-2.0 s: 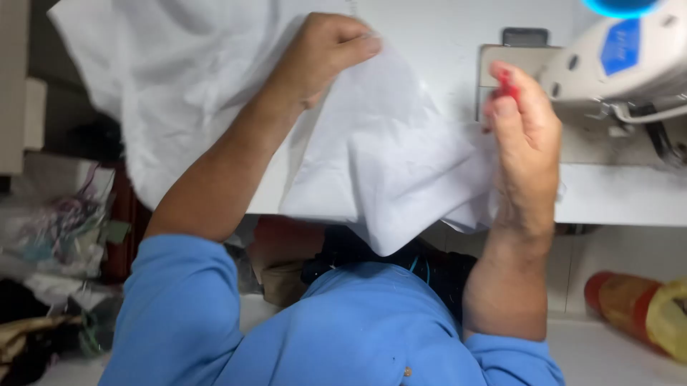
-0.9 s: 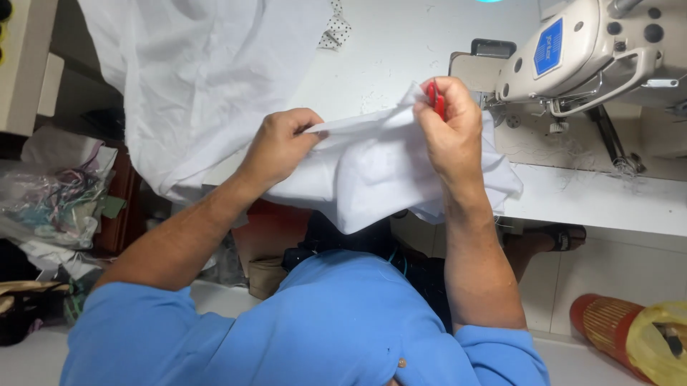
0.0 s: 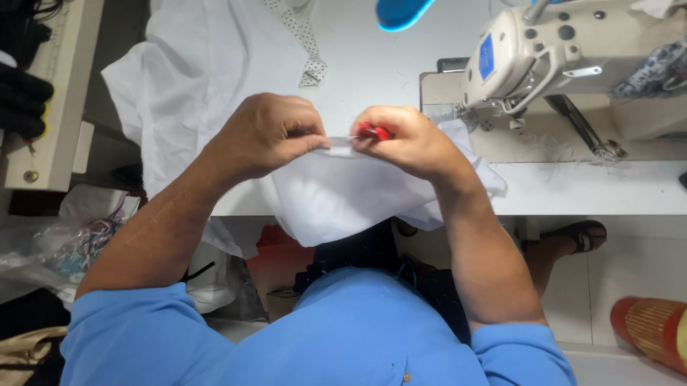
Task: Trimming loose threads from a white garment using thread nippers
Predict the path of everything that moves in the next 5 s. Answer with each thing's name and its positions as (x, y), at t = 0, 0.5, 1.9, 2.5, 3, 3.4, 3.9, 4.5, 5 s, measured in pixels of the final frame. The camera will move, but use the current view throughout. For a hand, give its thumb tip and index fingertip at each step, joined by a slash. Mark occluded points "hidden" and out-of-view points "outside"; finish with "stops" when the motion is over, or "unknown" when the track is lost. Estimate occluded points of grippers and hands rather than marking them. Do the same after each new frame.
red thread nippers: (372, 133) (397, 150) (413, 161) (349, 135) (342, 133) (339, 133) (338, 128) (355, 126) (349, 126)
small white garment piece: (360, 188) (341, 194) (353, 184) (323, 179) (326, 184) (328, 185) (326, 185) (329, 175) (324, 173)
left hand: (325, 143)/(318, 145) (320, 134)/(316, 131) (334, 137)/(321, 125) (331, 128)/(332, 123) (335, 132)/(336, 128) (333, 135)/(335, 134) (334, 134)/(335, 132) (327, 125)/(325, 121) (325, 127)/(320, 123)
right hand: (357, 149)/(353, 142) (379, 155)/(379, 153) (399, 161)/(397, 161) (337, 142)/(340, 117) (333, 142)/(339, 123) (330, 139)/(334, 120) (330, 131)/(334, 118) (345, 135)/(347, 114) (336, 131)/(339, 118)

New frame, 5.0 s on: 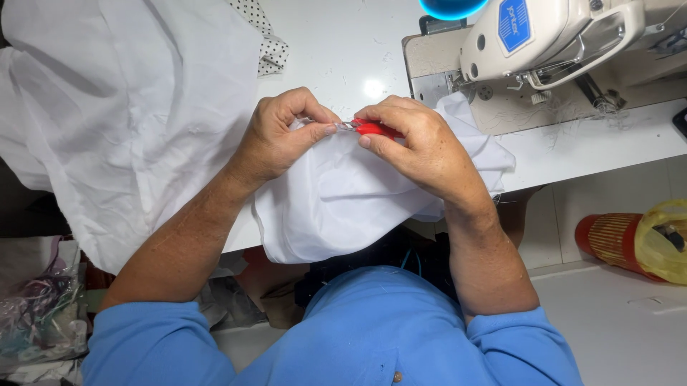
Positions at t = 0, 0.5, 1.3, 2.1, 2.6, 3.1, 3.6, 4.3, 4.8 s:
red thread nippers: (371, 128) (367, 125) (404, 125) (414, 122) (418, 130) (406, 131) (404, 129) (421, 120) (431, 134)
left hand: (337, 129)/(329, 125) (336, 129)/(330, 124) (334, 120)/(323, 117) (329, 117)/(318, 111) (329, 113)/(315, 112) (326, 115)/(312, 114) stops
right hand: (358, 137)/(356, 118) (354, 134)/(352, 118) (385, 134)/(381, 118) (399, 133)/(395, 114) (404, 140)/(404, 117) (392, 140)/(390, 120) (389, 138)/(388, 120) (404, 133)/(401, 108) (416, 144)/(416, 125)

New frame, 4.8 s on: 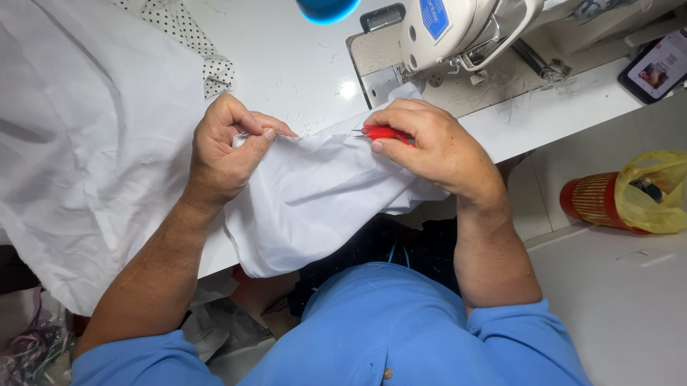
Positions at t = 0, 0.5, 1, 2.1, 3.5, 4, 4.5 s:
red thread nippers: (382, 133) (373, 134) (372, 136) (360, 139) (387, 131) (371, 147) (384, 166)
small white garment piece: (322, 195) (324, 196) (323, 196) (321, 196) (324, 182) (327, 196) (343, 190)
left hand: (275, 131)/(258, 131) (274, 130)/(257, 130) (274, 130)/(257, 130) (277, 132)/(261, 134) (269, 142)/(277, 135) (295, 165)/(303, 179) (338, 214)/(334, 139)
right hand: (369, 145)/(366, 126) (361, 145)/(357, 126) (360, 146)/(355, 125) (346, 150)/(342, 131) (376, 137)/(372, 110) (365, 154)/(359, 137) (370, 160)/(373, 160)

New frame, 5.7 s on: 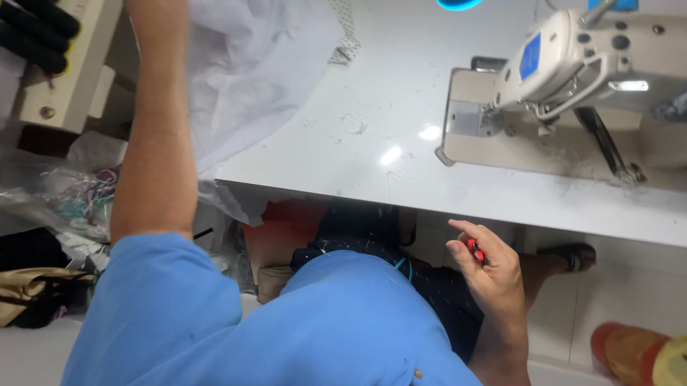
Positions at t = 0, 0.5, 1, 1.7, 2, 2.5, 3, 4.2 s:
red thread nippers: (474, 251) (482, 272) (479, 275) (493, 283) (463, 267) (463, 266) (500, 291) (430, 295)
left hand: (180, 23)/(185, 5) (297, 170)/(278, 133) (429, 84)/(426, 42) (454, 125)/(466, 75) (428, 178)/(455, 108) (485, 208)/(524, 172) (563, 236)/(531, 224) (530, 238)/(565, 192)
right hand: (450, 244)/(450, 224) (458, 263)/(457, 242) (454, 268)/(451, 246) (470, 273)/(467, 255) (439, 259)/(439, 240) (439, 258)/(440, 242) (475, 277)/(472, 281) (405, 287)/(416, 296)

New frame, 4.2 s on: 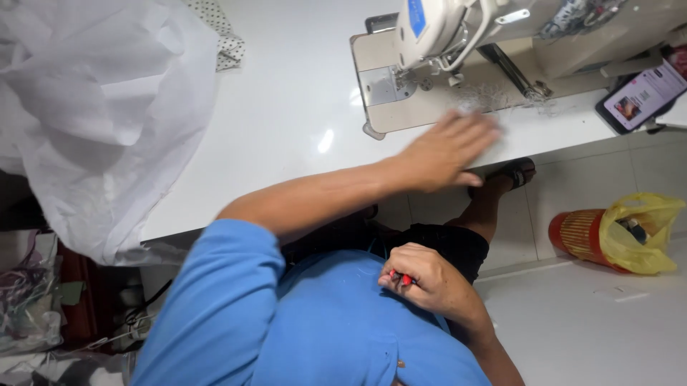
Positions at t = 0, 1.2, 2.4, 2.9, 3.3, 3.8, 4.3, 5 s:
red thread nippers: (401, 278) (417, 296) (445, 288) (421, 287) (415, 286) (403, 281) (346, 256) (371, 176)
small white garment piece: (107, 70) (107, 70) (107, 70) (107, 70) (107, 70) (181, 110) (207, 99) (181, 123)
large white garment: (97, 172) (97, 172) (97, 172) (99, 199) (69, 223) stops
left hand: (476, 189)/(494, 136) outside (190, 201)/(166, 187) (215, 161)/(173, 128) (255, 161)/(256, 131) (181, 195)/(152, 180) (90, 117)/(96, 120) (184, 141)/(177, 135)
right hand: (375, 278)/(389, 282) (393, 304)/(401, 310) (422, 298)/(418, 300) (398, 295)/(402, 303) (392, 295)/(397, 301) (379, 290)/(384, 296) (327, 260)/(329, 262) (371, 144)/(357, 128)

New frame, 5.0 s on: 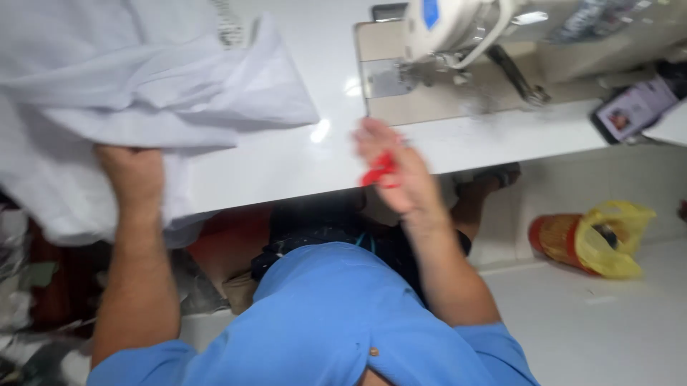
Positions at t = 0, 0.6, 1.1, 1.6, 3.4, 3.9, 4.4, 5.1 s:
red thread nippers: (380, 170) (283, 107) (368, 52) hidden (242, 95) hidden hidden (304, 126)
small white garment piece: (188, 91) (211, 79) (343, 8) outside (351, 46) stops
large white garment: (59, 161) (59, 161) (59, 161) (159, 130) (127, 173) (182, 169) (216, 167) (184, 175)
left hand: (188, 111)/(182, 104) (142, 89)/(158, 78) (195, 134)/(133, 105) (118, 170)/(85, 160) unknown
right hand: (384, 138)/(371, 120) (272, 111)/(265, 63) (341, 30)/(338, 12) (364, 28)/outside (205, 86)/(212, 87) unknown

